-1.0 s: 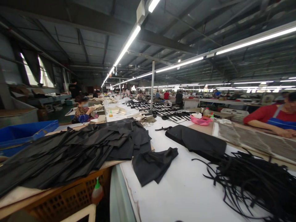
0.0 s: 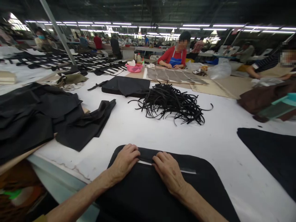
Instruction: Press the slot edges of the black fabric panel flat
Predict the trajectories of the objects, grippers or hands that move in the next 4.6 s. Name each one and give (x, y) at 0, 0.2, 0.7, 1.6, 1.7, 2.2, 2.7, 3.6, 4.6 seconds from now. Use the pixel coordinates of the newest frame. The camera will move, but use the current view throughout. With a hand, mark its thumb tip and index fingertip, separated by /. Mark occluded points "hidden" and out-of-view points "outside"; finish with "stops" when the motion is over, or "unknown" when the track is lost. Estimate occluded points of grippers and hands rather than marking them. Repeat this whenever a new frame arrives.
black fabric panel with slot: (155, 188) (155, 191) (157, 191) (155, 187) (155, 187) (158, 190) (160, 191) (162, 193) (167, 191)
left hand: (137, 158)/(140, 158) (138, 158)/(139, 160) (138, 157)/(139, 161) (134, 155)/(136, 155) (134, 155)/(137, 155) (138, 167)/(146, 160) (142, 169)/(156, 160) (152, 171)/(161, 164) (149, 172)/(160, 163)
right hand: (156, 163)/(154, 163) (160, 163)/(159, 166) (167, 164)/(167, 168) (168, 160)/(167, 164) (168, 160)/(167, 164) (169, 160)/(167, 164) (169, 160)/(168, 165) (169, 162)/(167, 165) (189, 165)/(189, 169)

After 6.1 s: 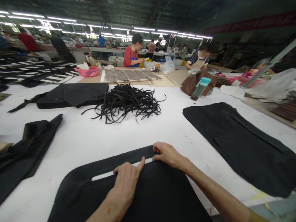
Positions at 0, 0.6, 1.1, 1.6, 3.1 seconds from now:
black fabric panel with slot: (136, 191) (139, 191) (127, 196) (122, 205) (126, 195)
left hand: (127, 173)/(145, 159) (129, 173)/(144, 159) (118, 195)/(119, 174) (114, 210)/(111, 189) (106, 207)/(108, 189)
right hand: (155, 158)/(156, 153) (156, 152)/(156, 152) (157, 156)/(158, 158) (117, 175)/(116, 179) (153, 155)/(151, 147)

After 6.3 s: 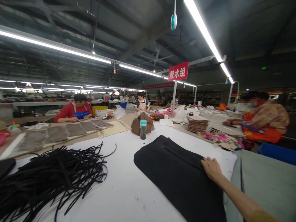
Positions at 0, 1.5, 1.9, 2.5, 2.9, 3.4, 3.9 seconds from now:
black fabric panel with slot: (183, 176) outside stops

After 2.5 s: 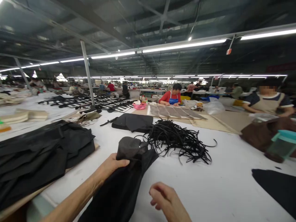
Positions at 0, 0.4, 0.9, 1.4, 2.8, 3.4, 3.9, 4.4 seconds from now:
black fabric piece: (120, 185) (123, 192) (127, 196) (126, 195) (138, 197) (129, 190) (128, 181) (127, 172)
black fabric piece: hidden hidden hidden hidden hidden (177, 164) (180, 193) (189, 207)
left hand: (130, 161)/(131, 162) (127, 158)/(130, 162) (122, 154)/(123, 157) (122, 154)/(125, 156) (129, 177)/(129, 184) (102, 169)/(102, 171) unknown
right hand: (152, 191)/(153, 198) (143, 186)/(144, 187) (159, 184)/(158, 185) (152, 182)/(149, 185) (160, 169)/(156, 169) (192, 161)/(196, 167) (226, 196)/(231, 205) (253, 216)/(237, 206)

